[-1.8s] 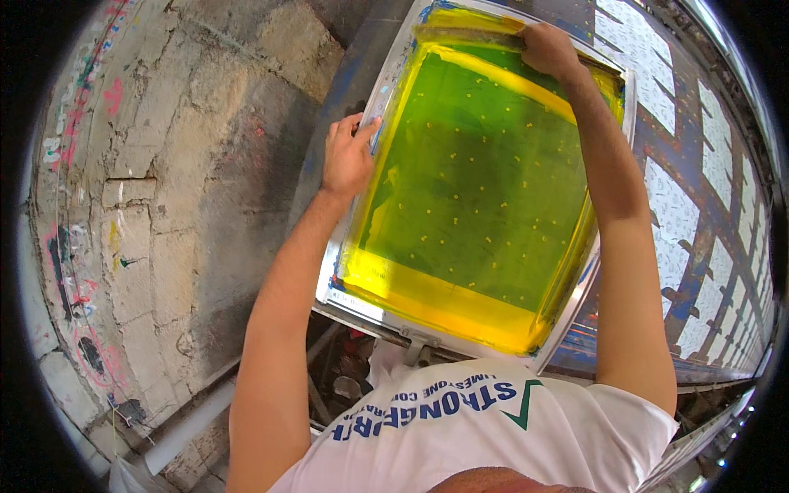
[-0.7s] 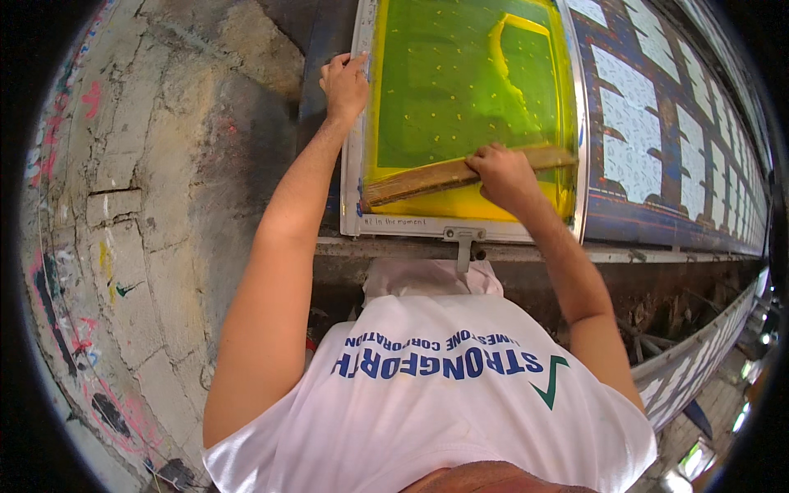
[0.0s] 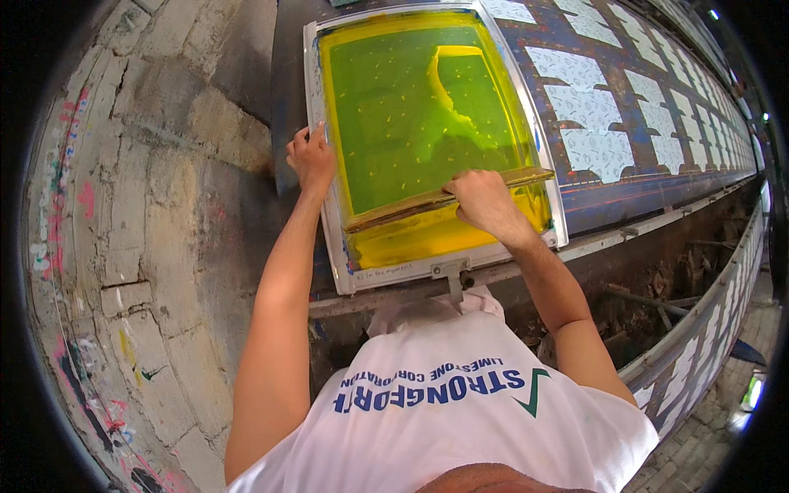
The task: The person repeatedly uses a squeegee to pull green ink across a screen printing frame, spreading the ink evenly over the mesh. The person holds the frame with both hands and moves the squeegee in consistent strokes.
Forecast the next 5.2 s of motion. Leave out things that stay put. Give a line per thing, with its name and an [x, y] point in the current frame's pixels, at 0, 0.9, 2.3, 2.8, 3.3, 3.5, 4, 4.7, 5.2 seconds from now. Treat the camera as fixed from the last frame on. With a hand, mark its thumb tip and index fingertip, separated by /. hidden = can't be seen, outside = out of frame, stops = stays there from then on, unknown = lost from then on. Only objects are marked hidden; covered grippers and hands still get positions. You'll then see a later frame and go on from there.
wooden squeegee: [450, 195] [407, 28] [459, 195] [460, 219] [468, 234] [464, 239] [450, 262] [600, 227] [600, 227]
aluminium printing screen with green mesh: [425, 129] [415, 133] [430, 145] [433, 144] [434, 148] [433, 147] [423, 150] [428, 134] [429, 128]
left hand: [321, 141]/[322, 127] [311, 157]/[312, 140] [323, 135]/[323, 119] [328, 132]/[325, 118] [329, 131]/[326, 118] [329, 131]/[323, 119] [319, 140]/[310, 126] stops
right hand: [462, 200]/[456, 192] [412, 28]/[411, 28] [464, 203]/[461, 196] [472, 228]/[458, 215] [482, 243]/[466, 224] [484, 250]/[464, 230] [497, 276]/[480, 253] [532, 201]/[544, 177] [540, 197]/[546, 171]

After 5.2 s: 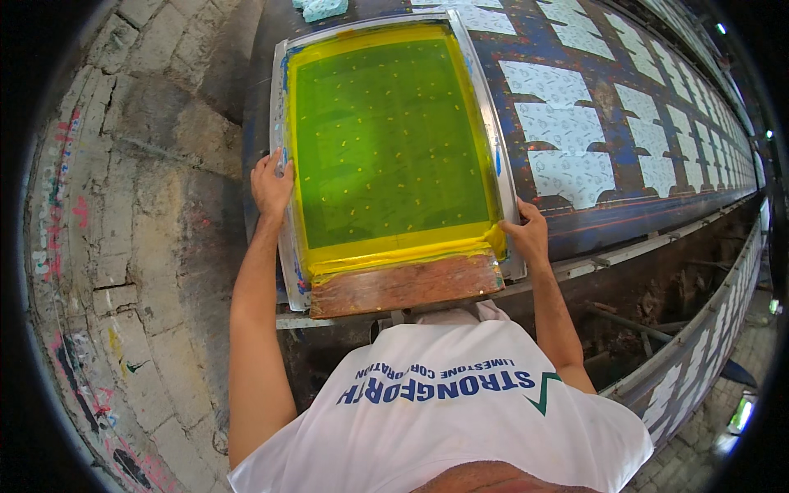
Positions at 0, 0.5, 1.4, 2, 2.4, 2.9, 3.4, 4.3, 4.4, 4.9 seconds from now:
wooden squeegee: [406, 283] [406, 283] [406, 283] [406, 283] [406, 283] [406, 283] [565, 236] [587, 231] [588, 233] [553, 142]
aluminium printing screen with green mesh: [388, 150] [398, 148] [559, 147] [561, 147] [561, 153] [568, 154] [550, 156] [553, 157] [554, 158] [553, 145]
left hand: [287, 164]/[278, 149] [278, 161]/[270, 147] [455, 129]/[448, 113] [457, 128]/[449, 113] [461, 130]/[452, 116] [468, 127]/[455, 114] [474, 122]/[462, 109] [478, 121]/[467, 108] [479, 122]/[468, 109] [471, 128]/[472, 116]
right hand: [503, 223]/[512, 194] [511, 220]/[526, 188] [622, 204]/[626, 186] [622, 205]/[626, 186] [621, 205]/[626, 185] [624, 218]/[630, 193] [601, 241]/[589, 224] [610, 233]/[596, 220] [609, 235]/[595, 219] [575, 153]/[569, 140]

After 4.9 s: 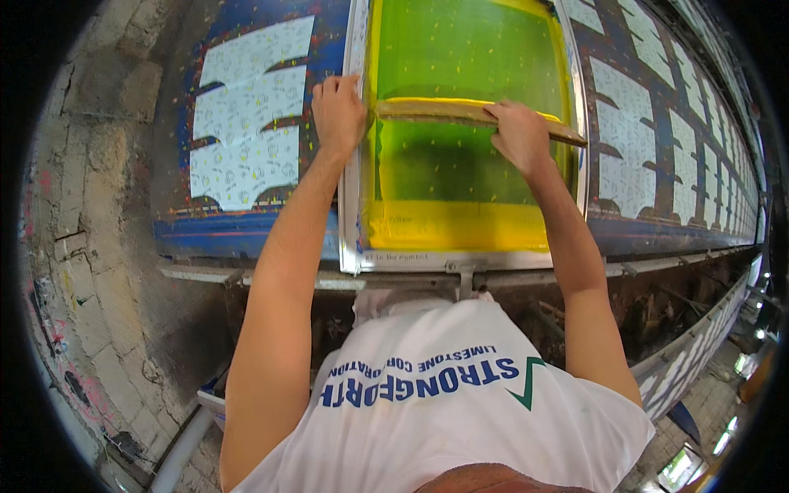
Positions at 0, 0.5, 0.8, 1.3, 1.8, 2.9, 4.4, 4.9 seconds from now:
wooden squeegee: [481, 115] [463, 13] [461, 15] [451, 1] [466, 110] [462, 222] [432, 245] [432, 245]
aluminium printing screen with green mesh: [466, 117] [463, 114] [464, 115] [460, 114] [463, 115] [470, 123] [479, 113] [538, 112]
left hand: [351, 91]/[356, 76] [338, 98]/[347, 81] [340, 101]/[348, 82] [338, 99]/[347, 81] [343, 88]/[350, 75] [359, 84]/[349, 68] [344, 92]/[337, 77] [384, 67]/[380, 49]
right hand: [497, 131]/[492, 113] [479, 19]/[475, 13] [480, 21]/[479, 14] [469, 3]/outside [493, 121]/[489, 113] [492, 256]/[481, 232] [568, 210]/[585, 190] [607, 207]/[620, 188]

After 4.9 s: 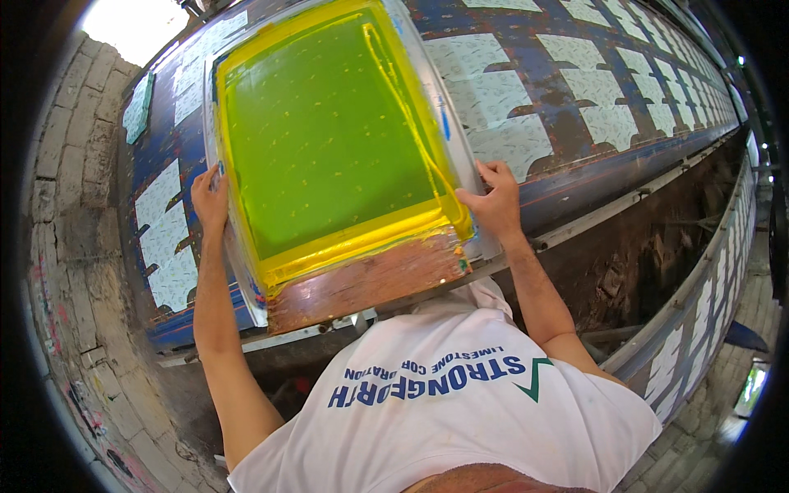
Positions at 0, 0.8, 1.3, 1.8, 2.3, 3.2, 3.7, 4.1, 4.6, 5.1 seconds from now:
wooden squeegee: [367, 283] [367, 283] [367, 283] [484, 241] [495, 199] [478, 143] [419, 44] [421, 60] [410, 18] [436, 50]
aluminium printing screen with green mesh: [335, 145] [470, 108] [471, 118] [467, 133] [476, 138] [470, 120] [462, 122] stops
left hand: [223, 177]/[216, 165] [369, 126]/[354, 111] [366, 133]/[355, 117] [369, 127]/[355, 112] [379, 123]/[369, 108] [366, 131]/[367, 114] [361, 141]/[365, 117] stops
right hand: [462, 192]/[477, 160] [571, 165]/[576, 146] [570, 165]/[574, 147] [555, 233]/[541, 216] [537, 197]/[522, 188] [506, 148]/[494, 134] [444, 43]/[436, 38] [447, 54]/[440, 48] [430, 18]/[427, 12] [455, 46]/[454, 44]

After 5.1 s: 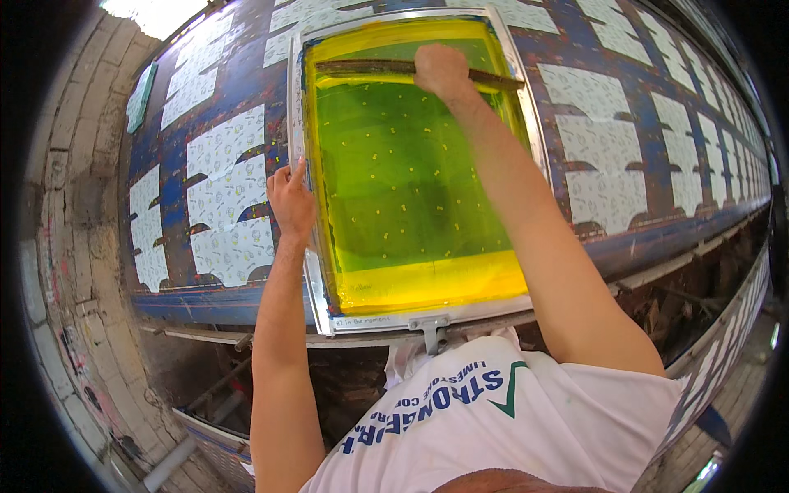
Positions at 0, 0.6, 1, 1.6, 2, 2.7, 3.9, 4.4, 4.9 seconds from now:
wooden squeegee: [419, 69] [445, 235] [450, 250] [437, 305] [599, 276] stops
aluminium printing screen with green mesh: [413, 166] [427, 186] [427, 180] [421, 179] [428, 182] [433, 167] [596, 159] [598, 158] [601, 176]
left hand: [296, 180]/[303, 159] [307, 166]/[310, 146] [321, 160]/[311, 141] [306, 165]/[298, 149] [300, 169]/[294, 153] [301, 172]/[293, 156] [497, 141]/[494, 121] stops
right hand: [424, 73]/[425, 70] [455, 249]/[446, 238] [460, 275]/[448, 261] [461, 328]/[441, 304] [551, 238]/[558, 230] [543, 241]/[559, 213] [651, 215]/[655, 202] [651, 216]/[655, 201] [658, 218]/[663, 206]

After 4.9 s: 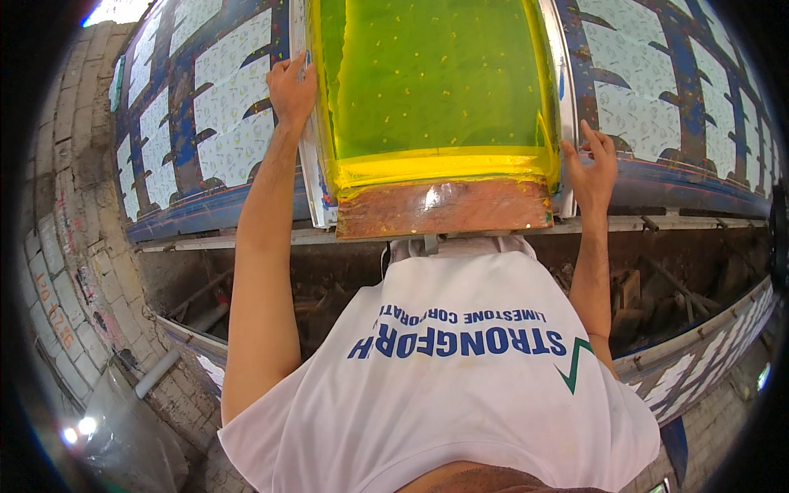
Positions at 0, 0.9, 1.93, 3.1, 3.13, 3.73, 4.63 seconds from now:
wooden squeegee: [444, 208] [450, 192] outside [451, 165] [451, 169] [449, 187] [453, 207]
aluminium printing screen with green mesh: [434, 80] [437, 70] [427, 63] [442, 89] [444, 89] [443, 82] [422, 78]
left hand: [312, 67]/[305, 52] [314, 60]/[318, 45] [302, 80]/[307, 57] [311, 64]/[312, 49] [314, 62]/[312, 48] [321, 60]/[311, 43] [302, 68]/[294, 53]
right hand: [564, 144]/[579, 129] [465, 203]/[444, 175] outside [465, 164]/[452, 150] [465, 173]/[452, 159] [467, 197]/[452, 180] [596, 158]/[601, 157]

